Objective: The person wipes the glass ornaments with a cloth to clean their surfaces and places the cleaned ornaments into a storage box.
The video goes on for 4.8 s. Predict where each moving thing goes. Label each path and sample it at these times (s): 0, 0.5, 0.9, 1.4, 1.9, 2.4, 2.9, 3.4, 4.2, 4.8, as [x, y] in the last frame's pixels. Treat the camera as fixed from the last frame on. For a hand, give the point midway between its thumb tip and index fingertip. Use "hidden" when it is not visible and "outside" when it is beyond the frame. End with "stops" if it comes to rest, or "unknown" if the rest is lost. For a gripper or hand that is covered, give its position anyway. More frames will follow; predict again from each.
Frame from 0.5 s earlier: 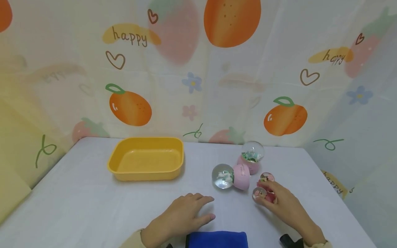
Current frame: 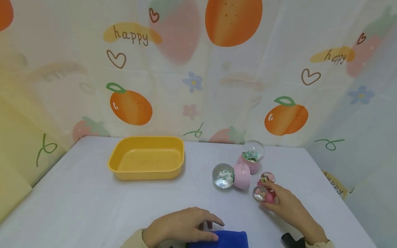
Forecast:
blue cloth with black trim: [218, 241] [219, 240] [215, 235] [211, 227] [211, 217] [209, 208] [205, 208] [205, 206] [210, 201] [212, 205]
small snow globe with bright pink base: [264, 195] [263, 197] [261, 197] [260, 195] [257, 193] [248, 197] [224, 201] [220, 199] [226, 196] [226, 196]
left hand: [217, 231] [209, 241] [207, 228] [205, 213] [201, 196] [198, 186] [199, 185] [201, 185] [205, 184] [209, 190]
right hand: [256, 194] [257, 197] [256, 198] [256, 196] [252, 195] [243, 199] [220, 203] [216, 202] [220, 197] [221, 196]

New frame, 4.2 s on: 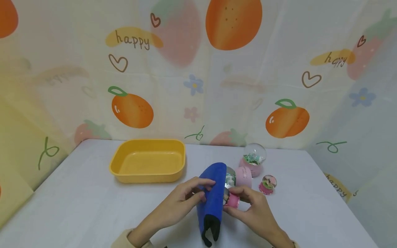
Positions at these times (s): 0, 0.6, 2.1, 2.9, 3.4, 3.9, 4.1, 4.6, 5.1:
blue cloth with black trim: [212, 204] [214, 208] [221, 212] [218, 208] [218, 210] [219, 209] [219, 210] [219, 214] [216, 215]
small snow globe with bright pink base: [228, 199] [227, 199] [229, 196] [229, 191] [228, 197] [230, 195] [229, 199] [227, 200] [227, 203]
left hand: [206, 187] [210, 193] [212, 191] [209, 188] [213, 192] [210, 192] [213, 194] [212, 198] [213, 199]
right hand: [221, 200] [223, 199] [225, 195] [227, 194] [226, 198] [228, 195] [227, 199] [223, 208] [225, 203]

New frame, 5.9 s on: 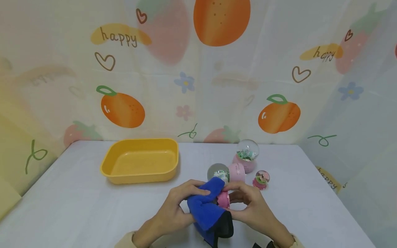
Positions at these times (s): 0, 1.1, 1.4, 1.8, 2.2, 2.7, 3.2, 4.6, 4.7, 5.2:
blue cloth with black trim: [210, 211] [205, 215] [202, 219] [201, 217] [203, 217] [208, 213] [208, 213] [207, 208] [207, 209] [211, 214]
small snow globe with bright pink base: [221, 200] [217, 204] [216, 207] [217, 205] [221, 200] [219, 198] [217, 200] [220, 193] stops
left hand: [205, 201] [204, 199] [202, 203] [203, 199] [203, 200] [204, 197] [202, 198] [201, 191] [202, 193] [205, 199]
right hand: [219, 198] [216, 208] [215, 212] [217, 211] [220, 201] [220, 197] [219, 197] [223, 192] [223, 192] [219, 192]

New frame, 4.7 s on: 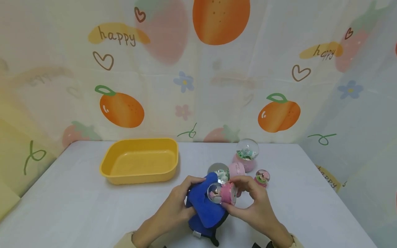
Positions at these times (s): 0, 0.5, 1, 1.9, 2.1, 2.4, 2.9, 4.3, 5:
small snow globe with bright pink base: [221, 194] [221, 195] [219, 190] [222, 192] [223, 190] [222, 193] [221, 200] [223, 199] [225, 205]
left hand: [202, 193] [205, 199] [205, 196] [201, 185] [198, 185] [199, 185] [201, 196] [201, 189] [205, 204]
right hand: [223, 192] [219, 192] [218, 187] [220, 191] [222, 187] [221, 190] [218, 198] [220, 198] [214, 206]

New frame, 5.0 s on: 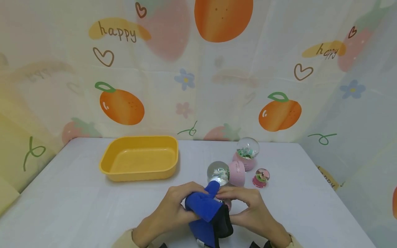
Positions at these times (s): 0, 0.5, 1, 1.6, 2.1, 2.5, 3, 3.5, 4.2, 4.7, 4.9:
right hand: [214, 205] [215, 205] [216, 205] [216, 196] [217, 199] [215, 208] [217, 207] [217, 199] [219, 205] [219, 209] [219, 205]

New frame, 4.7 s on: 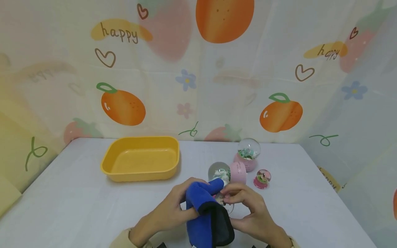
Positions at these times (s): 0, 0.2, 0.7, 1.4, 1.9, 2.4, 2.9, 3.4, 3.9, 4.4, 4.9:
blue cloth with black trim: [208, 214] [206, 215] [205, 208] [205, 213] [202, 210] [193, 209] [183, 213] [174, 212] [176, 221] [179, 223] [180, 225]
small snow globe with bright pink base: [223, 203] [223, 202] [220, 196] [221, 203] [220, 200] [213, 198] [208, 177] [196, 163] [181, 157] [169, 155] [166, 159]
left hand: [204, 197] [205, 197] [204, 198] [202, 199] [201, 194] [187, 191] [180, 197] [169, 194] [179, 207] [182, 213] [184, 215]
right hand: [220, 210] [220, 206] [219, 197] [216, 207] [215, 207] [213, 203] [207, 177] [193, 162] [178, 156] [164, 154] [159, 158]

